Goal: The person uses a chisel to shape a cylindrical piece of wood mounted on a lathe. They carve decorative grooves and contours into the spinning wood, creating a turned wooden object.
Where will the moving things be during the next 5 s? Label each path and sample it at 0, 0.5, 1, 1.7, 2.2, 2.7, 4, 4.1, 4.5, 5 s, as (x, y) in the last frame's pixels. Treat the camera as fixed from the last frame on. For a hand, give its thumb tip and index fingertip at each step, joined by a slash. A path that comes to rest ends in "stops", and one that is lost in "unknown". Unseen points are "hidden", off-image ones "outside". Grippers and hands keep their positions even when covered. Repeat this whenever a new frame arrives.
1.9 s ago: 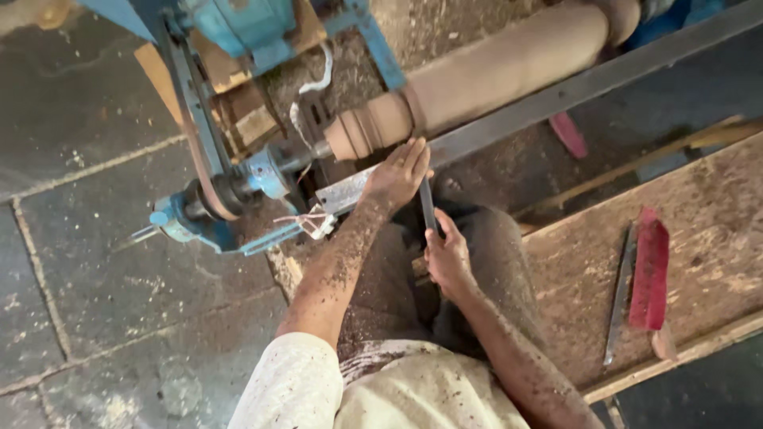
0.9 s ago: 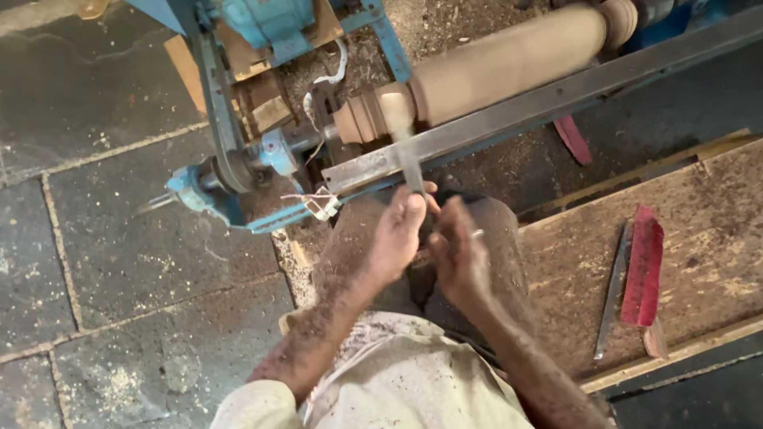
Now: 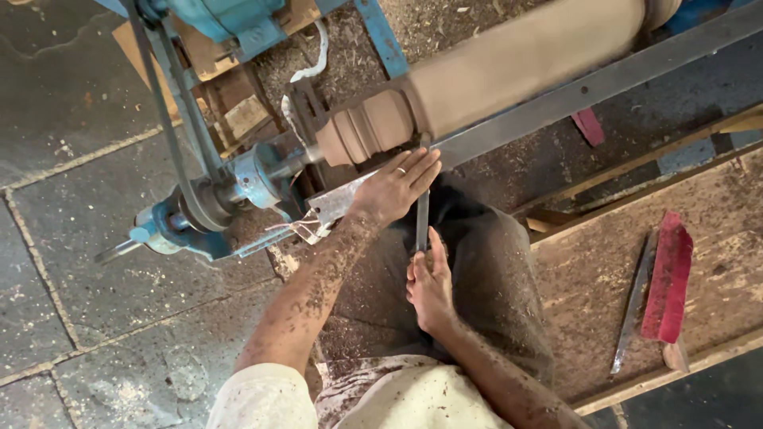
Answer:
long flat steel chisel: (422, 217) (427, 212) (429, 213) (460, 200) (443, 205) (457, 205) (436, 210) stops
left hand: (418, 190)/(437, 163) (415, 188)/(433, 161) (413, 184)/(430, 156) (432, 189)/(435, 160) (418, 186)/(432, 157) (422, 186)/(429, 159) (423, 186)/(427, 151) (416, 186)/(425, 155) (411, 194)/(415, 165) (413, 192)/(414, 164)
right hand: (416, 255)/(426, 230) (424, 253)/(432, 227) (429, 252)/(433, 225) (482, 234)/(476, 210) (456, 247)/(454, 223) (481, 239)/(474, 217) (443, 247)/(442, 225) (445, 250)/(442, 227) (455, 253)/(449, 230) (459, 242)/(454, 218)

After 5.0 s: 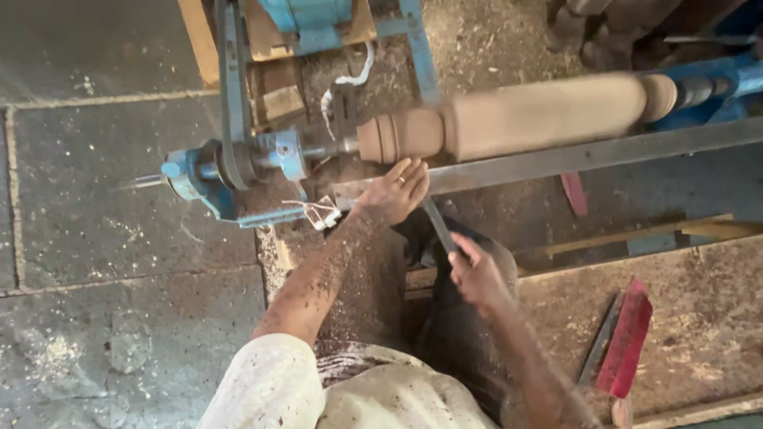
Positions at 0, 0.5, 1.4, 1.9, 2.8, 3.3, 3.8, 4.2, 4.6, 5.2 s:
long flat steel chisel: (435, 219) (430, 220) (436, 215) (431, 219) (413, 213) (416, 211) (433, 226) (433, 226) (428, 235) (434, 229)
left hand: (419, 198)/(426, 173) (418, 197)/(429, 173) (419, 195)/(424, 169) (416, 195)/(422, 170) (415, 184)/(406, 158) (409, 185)/(405, 164) (416, 197)/(424, 179) (433, 206)/(434, 175) (357, 208)/(343, 187) (423, 200)/(446, 181)
right hand: (451, 251)/(450, 230) (432, 259)/(438, 237) (446, 248)/(443, 227) (441, 249)/(439, 228) (422, 245)/(422, 223) (430, 245)/(425, 224) (436, 255)/(439, 239) (433, 258)/(436, 238) (430, 271)/(436, 250) (430, 263)/(432, 247)

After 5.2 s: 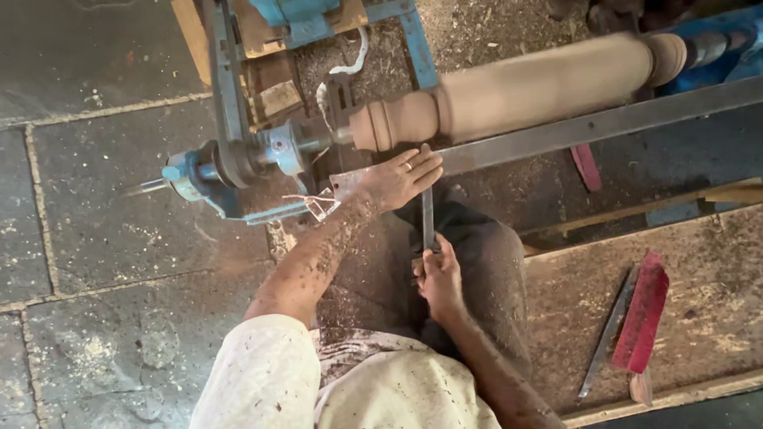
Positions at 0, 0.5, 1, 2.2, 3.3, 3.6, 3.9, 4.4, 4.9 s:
long flat steel chisel: (428, 217) (429, 209) (433, 209) (446, 198) (430, 210) (430, 210) (429, 208) (426, 207) (423, 208)
left hand: (415, 188)/(437, 167) (415, 189)/(429, 164) (415, 186)/(425, 161) (423, 188)/(421, 157) stops
right hand: (425, 252)/(427, 235) (431, 247)/(436, 226) (438, 243)/(441, 221) (464, 220)/(460, 198) (440, 239)/(440, 216) (439, 238)/(438, 215) (439, 238)/(439, 215) (435, 237)/(435, 215) (427, 239)/(429, 218)

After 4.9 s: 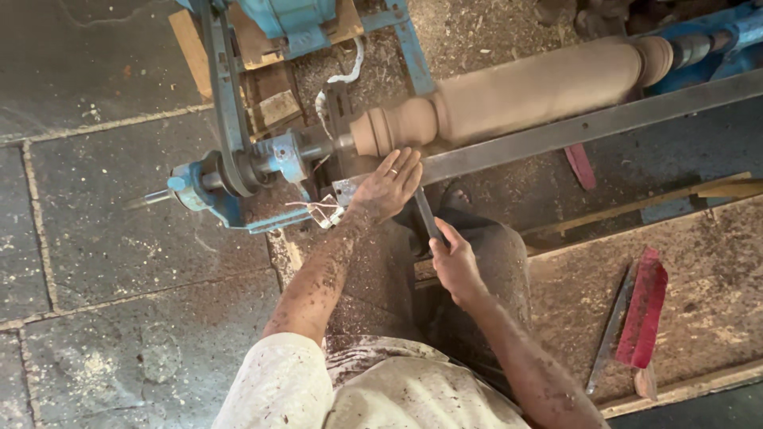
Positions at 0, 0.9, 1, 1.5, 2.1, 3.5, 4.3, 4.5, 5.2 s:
long flat steel chisel: (424, 211) (423, 214) (422, 213) (423, 212) (429, 209) (436, 215) (446, 208) stops
left hand: (409, 189)/(417, 164) (409, 189)/(423, 164) (409, 189)/(421, 164) (413, 189)/(419, 163) (410, 186)/(418, 161) (426, 191)/(437, 166) stops
right hand: (429, 242)/(431, 221) (423, 245)/(428, 224) (423, 244)/(427, 223) (426, 240)/(427, 221) (434, 238)/(433, 217) (436, 247)/(441, 225) (459, 240)/(456, 218) stops

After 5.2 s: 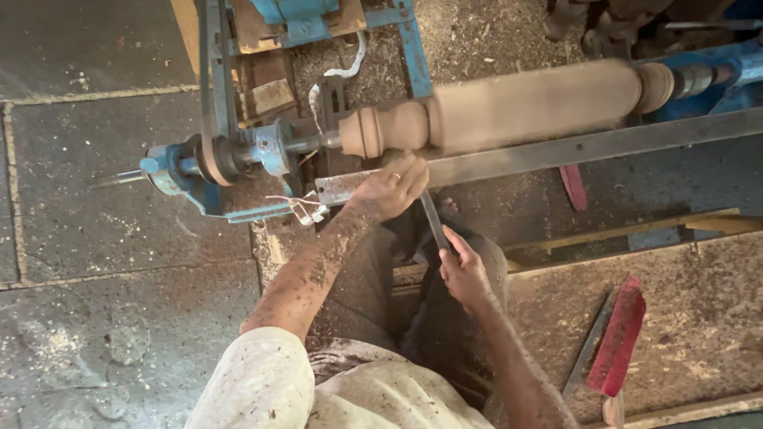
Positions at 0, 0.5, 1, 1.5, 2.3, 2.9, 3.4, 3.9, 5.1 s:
right hand: (440, 253)/(441, 229) (419, 256)/(425, 234) (422, 257)/(426, 234) (434, 254)/(435, 232) (442, 245)/(440, 224) (416, 256)/(423, 233) (426, 256)/(430, 232) (431, 253)/(433, 230) (439, 245)/(438, 224)

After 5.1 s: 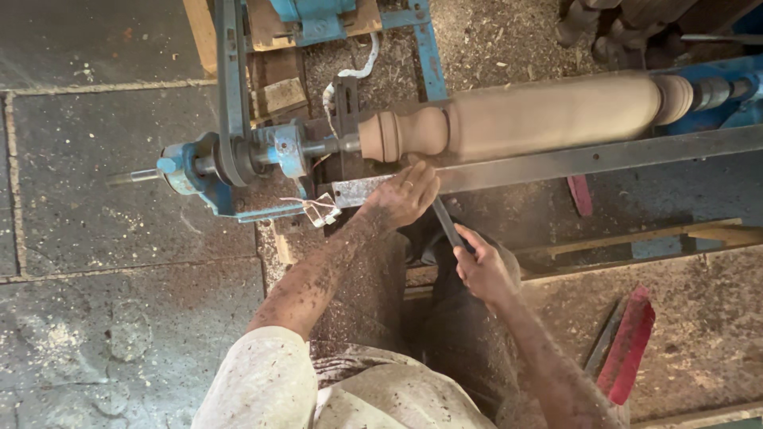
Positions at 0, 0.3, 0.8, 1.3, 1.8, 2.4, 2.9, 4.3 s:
long flat steel chisel: (445, 220) (446, 218) (456, 217) (368, 248) (421, 226) (420, 222) (407, 225) (403, 224)
left hand: (426, 193)/(432, 175) (425, 193)/(430, 174) (412, 199)/(416, 174) (302, 235)/(306, 209) (397, 204)/(422, 187) (399, 199)/(413, 177) (394, 201)/(408, 178) (392, 196)/(406, 174)
right hand: (454, 250)/(452, 229) (459, 247)/(457, 223) (475, 244)/(469, 218) (399, 284)/(399, 259) (428, 262)/(430, 239) (427, 257)/(426, 235) (409, 262)/(412, 242) (402, 259)/(405, 240)

